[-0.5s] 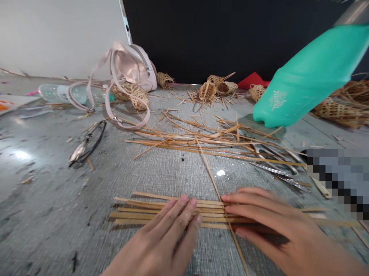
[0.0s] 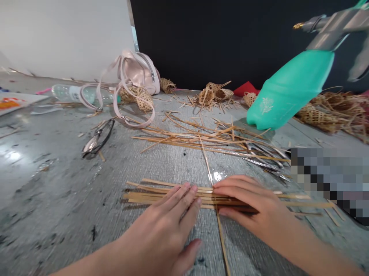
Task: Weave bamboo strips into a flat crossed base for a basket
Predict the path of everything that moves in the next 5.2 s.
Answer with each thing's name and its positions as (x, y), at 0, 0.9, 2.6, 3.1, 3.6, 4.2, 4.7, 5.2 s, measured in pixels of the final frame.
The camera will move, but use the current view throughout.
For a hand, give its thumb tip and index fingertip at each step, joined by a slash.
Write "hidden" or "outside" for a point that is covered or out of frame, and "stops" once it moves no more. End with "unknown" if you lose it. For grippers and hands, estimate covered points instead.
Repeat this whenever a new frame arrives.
thin pale bamboo strip: (214, 197) (205, 201) (202, 196) stops
golden bamboo strip: hidden hidden hidden (208, 139) (244, 124) (217, 192) hidden hidden
left hand: (193, 241)/(203, 202) (201, 237)/(204, 206) (196, 237)/(202, 204) (197, 237)/(203, 203) (197, 239)/(203, 204) (199, 236)/(202, 204) (248, 200)/(232, 205) (252, 187)/(251, 192)
right hand: (221, 206)/(212, 195) (210, 203)/(204, 191) (210, 142)/(212, 140) (207, 150)/(207, 143) (264, 127)/(266, 129) (238, 198)/(230, 197) unknown

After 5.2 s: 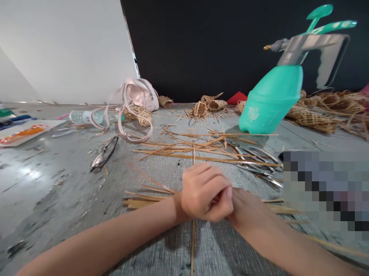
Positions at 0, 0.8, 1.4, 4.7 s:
row of parallel bamboo strips: (205, 205) (212, 205) (213, 206) (219, 202)
left hand: (227, 191)/(230, 197) (236, 196)/(221, 208) (234, 189)/(229, 199) (242, 214)/(235, 200)

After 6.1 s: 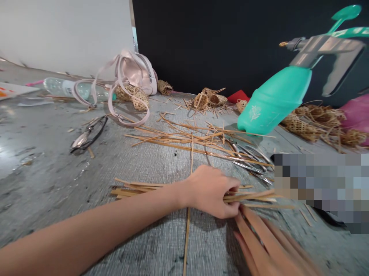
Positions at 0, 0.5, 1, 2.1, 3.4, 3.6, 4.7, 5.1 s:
row of parallel bamboo strips: (213, 196) (215, 197) (215, 199) (209, 198) (195, 198) stops
golden bamboo strip: (232, 205) (231, 202) (230, 200) (223, 192) (201, 192) stops
pile of loose bamboo strips: (194, 140) (194, 140) (194, 140) (194, 140) (194, 140) (194, 140) (194, 138) (194, 129)
left hand: (236, 207)/(228, 198) (239, 214)/(226, 199) (227, 195)/(231, 200) (191, 216)/(200, 204) (184, 262)/(192, 202) (184, 265)/(192, 202) (168, 232)/(192, 202) (188, 265)/(193, 202)

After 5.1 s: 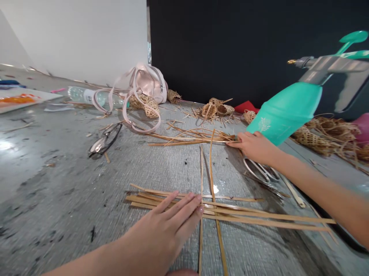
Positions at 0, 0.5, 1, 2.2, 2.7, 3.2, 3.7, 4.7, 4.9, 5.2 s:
left hand: outside/(207, 212) outside/(205, 214) (203, 274)/(207, 211) (199, 266)/(206, 212) (192, 241)/(206, 210) (192, 235)/(201, 220) (196, 219)/(201, 220) (238, 240)/(232, 193) (237, 239)/(232, 196) (237, 241)/(233, 198)
right hand: (241, 144)/(229, 145) (244, 167)/(222, 165) (241, 170)/(247, 174) (222, 222)/(209, 209) (222, 214)/(218, 212) (223, 214)/(219, 218) (223, 220)/(210, 214) (236, 195)/(233, 206) (220, 147)/(219, 147) (209, 140)/(211, 138)

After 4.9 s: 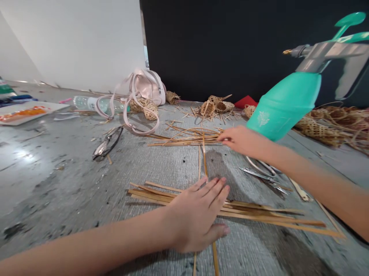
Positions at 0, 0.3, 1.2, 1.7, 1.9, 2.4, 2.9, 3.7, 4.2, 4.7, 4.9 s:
golden bamboo strip: hidden (213, 138) (260, 200) (260, 192) (261, 188) (256, 194) (258, 192) (275, 226) (272, 219) (267, 210) (270, 211)
left hand: (233, 232)/(229, 192) (234, 234)/(230, 194) (231, 219)/(231, 194) (213, 201)/(221, 198) (214, 202)/(222, 198) (214, 201)/(223, 185) (216, 202)/(225, 186) (215, 202)/(223, 194) (215, 201)/(223, 201) (213, 201)/(223, 201) (217, 199)/(230, 201)
right hand: (217, 144)/(217, 144) (207, 138)/(209, 136) (251, 202)/(252, 210) (257, 197)/(253, 198) (257, 190)/(250, 190) (254, 198)/(250, 203) (253, 192)/(252, 195) (282, 217)/(260, 216) (267, 210)/(250, 207) (265, 208)/(254, 212) (271, 202)/(259, 206)

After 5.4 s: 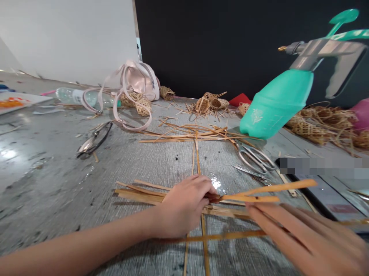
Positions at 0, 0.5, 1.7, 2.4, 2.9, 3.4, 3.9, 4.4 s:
golden bamboo strip: (265, 232) (269, 241) (276, 229) (270, 225) (267, 223) (224, 214) (222, 208) (220, 209)
left hand: (207, 198)/(216, 206) (208, 206)/(216, 208) (208, 211)/(219, 208) (209, 211)/(220, 211) (210, 211)/(219, 211) (209, 211)/(217, 212) (210, 210)/(219, 211) (210, 212)/(223, 201)
right hand: (283, 225)/(249, 215) (280, 231)/(243, 217) (260, 203)/(246, 205) unknown

